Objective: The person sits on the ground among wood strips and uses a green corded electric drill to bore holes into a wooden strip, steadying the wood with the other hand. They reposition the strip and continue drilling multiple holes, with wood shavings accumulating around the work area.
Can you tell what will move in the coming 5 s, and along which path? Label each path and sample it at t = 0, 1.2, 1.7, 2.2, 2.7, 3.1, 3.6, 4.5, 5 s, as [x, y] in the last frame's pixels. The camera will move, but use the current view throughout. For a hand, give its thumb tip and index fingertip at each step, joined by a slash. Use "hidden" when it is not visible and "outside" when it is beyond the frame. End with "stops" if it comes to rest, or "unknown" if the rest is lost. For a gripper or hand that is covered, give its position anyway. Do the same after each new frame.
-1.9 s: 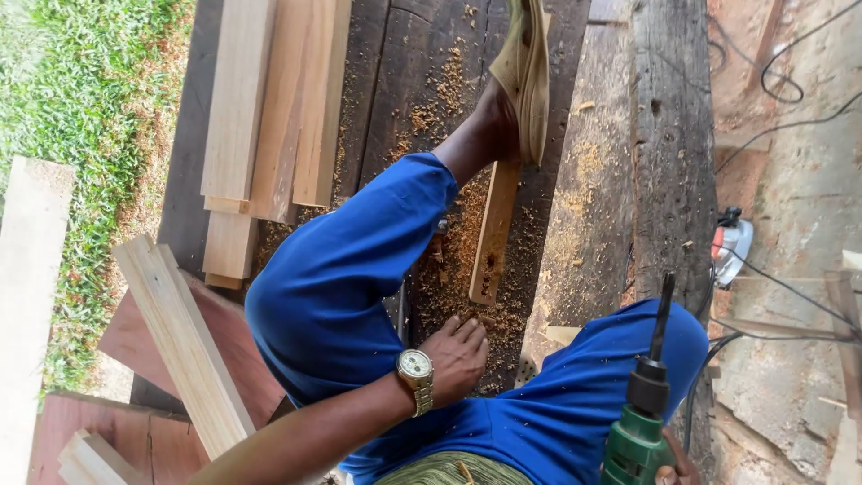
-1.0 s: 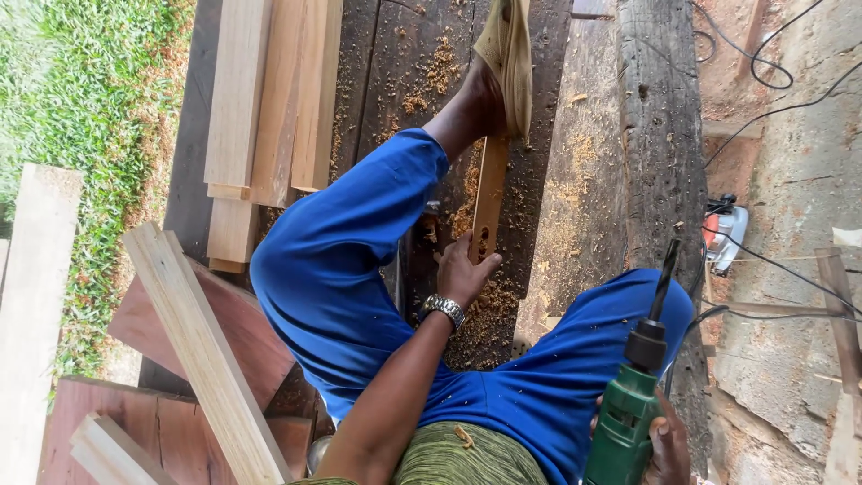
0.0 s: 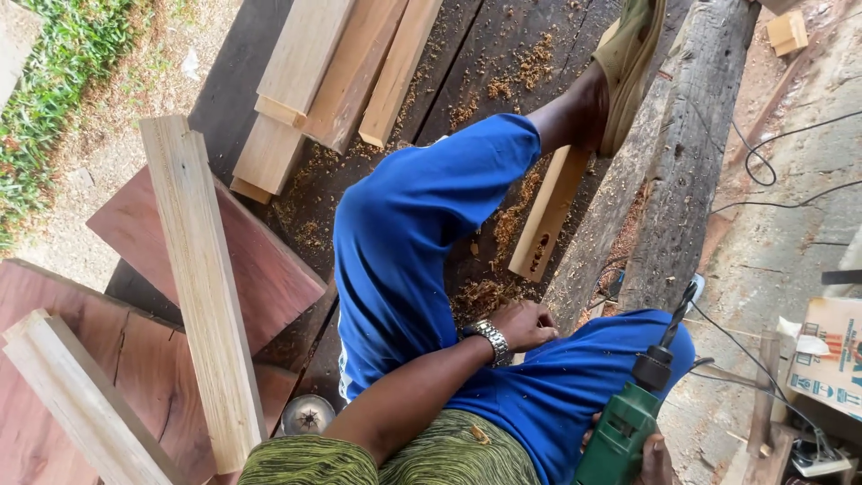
green corded electric drill: [625, 420] [627, 467] outside outside outside outside [646, 483] [651, 473] [652, 474]
wooden strip with drilled holes: [567, 168] [583, 165] [572, 164] [576, 172] [596, 179] [596, 179] [596, 179] [596, 179] [611, 160]
left hand: [558, 335]/[549, 332] [572, 283]/[553, 251] [550, 275]/[529, 216] [523, 280]/[529, 230] [489, 352]/[475, 332] [519, 352]/[501, 343] [541, 318]/[526, 310] [558, 348]/[571, 298] [530, 269]/[541, 225]
right hand: [664, 436]/[613, 405] outside/[630, 445] outside/[615, 475] outside/[626, 471] outside/[633, 465] outside/[636, 460] outside/[641, 446] outside/[642, 439] outside/[644, 441]

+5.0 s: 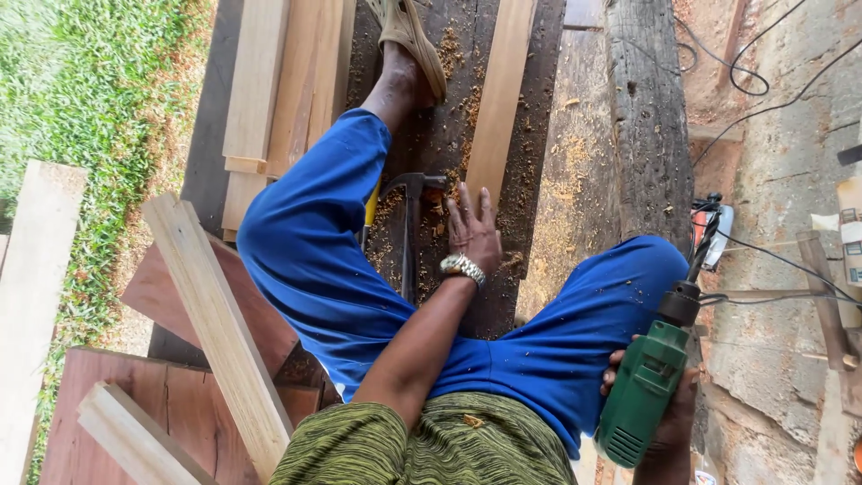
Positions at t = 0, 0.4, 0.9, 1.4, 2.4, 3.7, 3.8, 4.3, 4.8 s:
green corded electric drill: [652, 364] [647, 365] [649, 367] [651, 364] [629, 350] [552, 259] [548, 256] [541, 258] [541, 258]
wooden strip with drilled holes: [498, 102] [503, 122] [532, 144] [525, 133] [454, 181] stops
left hand: [492, 229]/[482, 186] [504, 248]/[494, 197] [529, 244]/[515, 198] [521, 240]/[508, 201] [532, 218]/[537, 169] [539, 249]/[542, 221] [536, 247]/[540, 219] [528, 248]/[530, 222] [530, 249]/[531, 222]
right hand: [702, 372]/[637, 337] [694, 373]/[632, 338] [695, 376]/[636, 344] [697, 370]/[636, 340] [669, 345]/[615, 336] [565, 311]/[587, 240] [562, 310]/[583, 236] [552, 306]/[568, 235] [552, 306]/[567, 232]

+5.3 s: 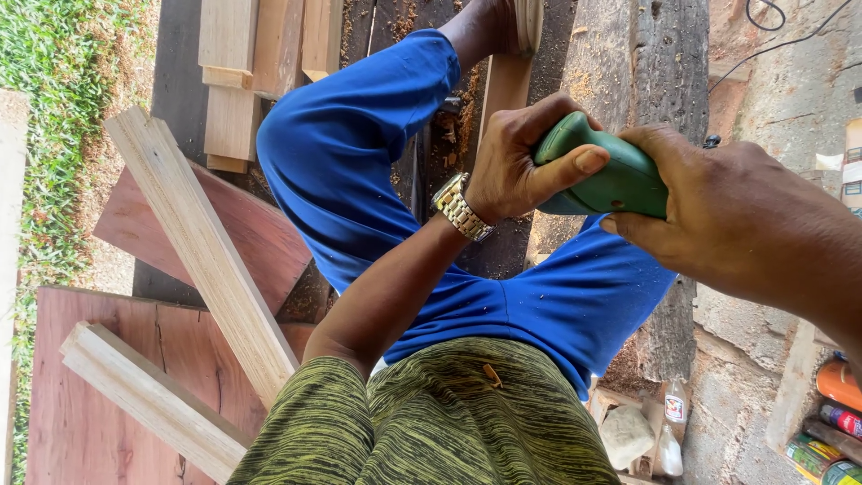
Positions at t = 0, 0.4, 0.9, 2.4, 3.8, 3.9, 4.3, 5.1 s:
left hand: [600, 161]/[592, 135] [599, 161]/[592, 134] [599, 161]/[590, 133] [593, 179]/[588, 144] stops
right hand: [609, 228]/[629, 147] [607, 230]/[629, 149] [609, 228]/[628, 148] [597, 247]/[610, 152] [604, 243]/[608, 150] [603, 246]/[609, 151] [605, 241]/[610, 151] [597, 243]/[607, 152]

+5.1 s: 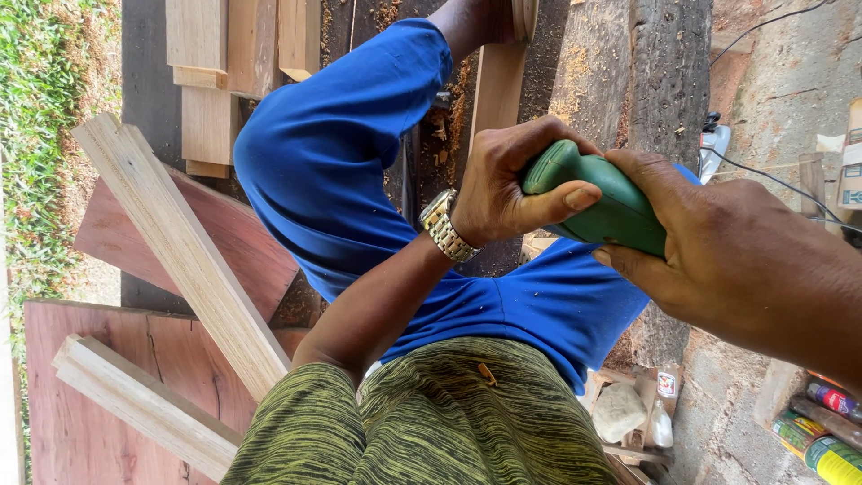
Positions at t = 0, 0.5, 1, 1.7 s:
green corded electric drill: [597, 201] [596, 201] [589, 205] [581, 225]
left hand: [594, 199]/[588, 156] [593, 199]/[587, 156] [588, 201]/[583, 157] [609, 251]/[575, 155]
right hand: [598, 262]/[610, 161] [596, 262]/[607, 161] [597, 262]/[602, 163] [663, 295]/[668, 206]

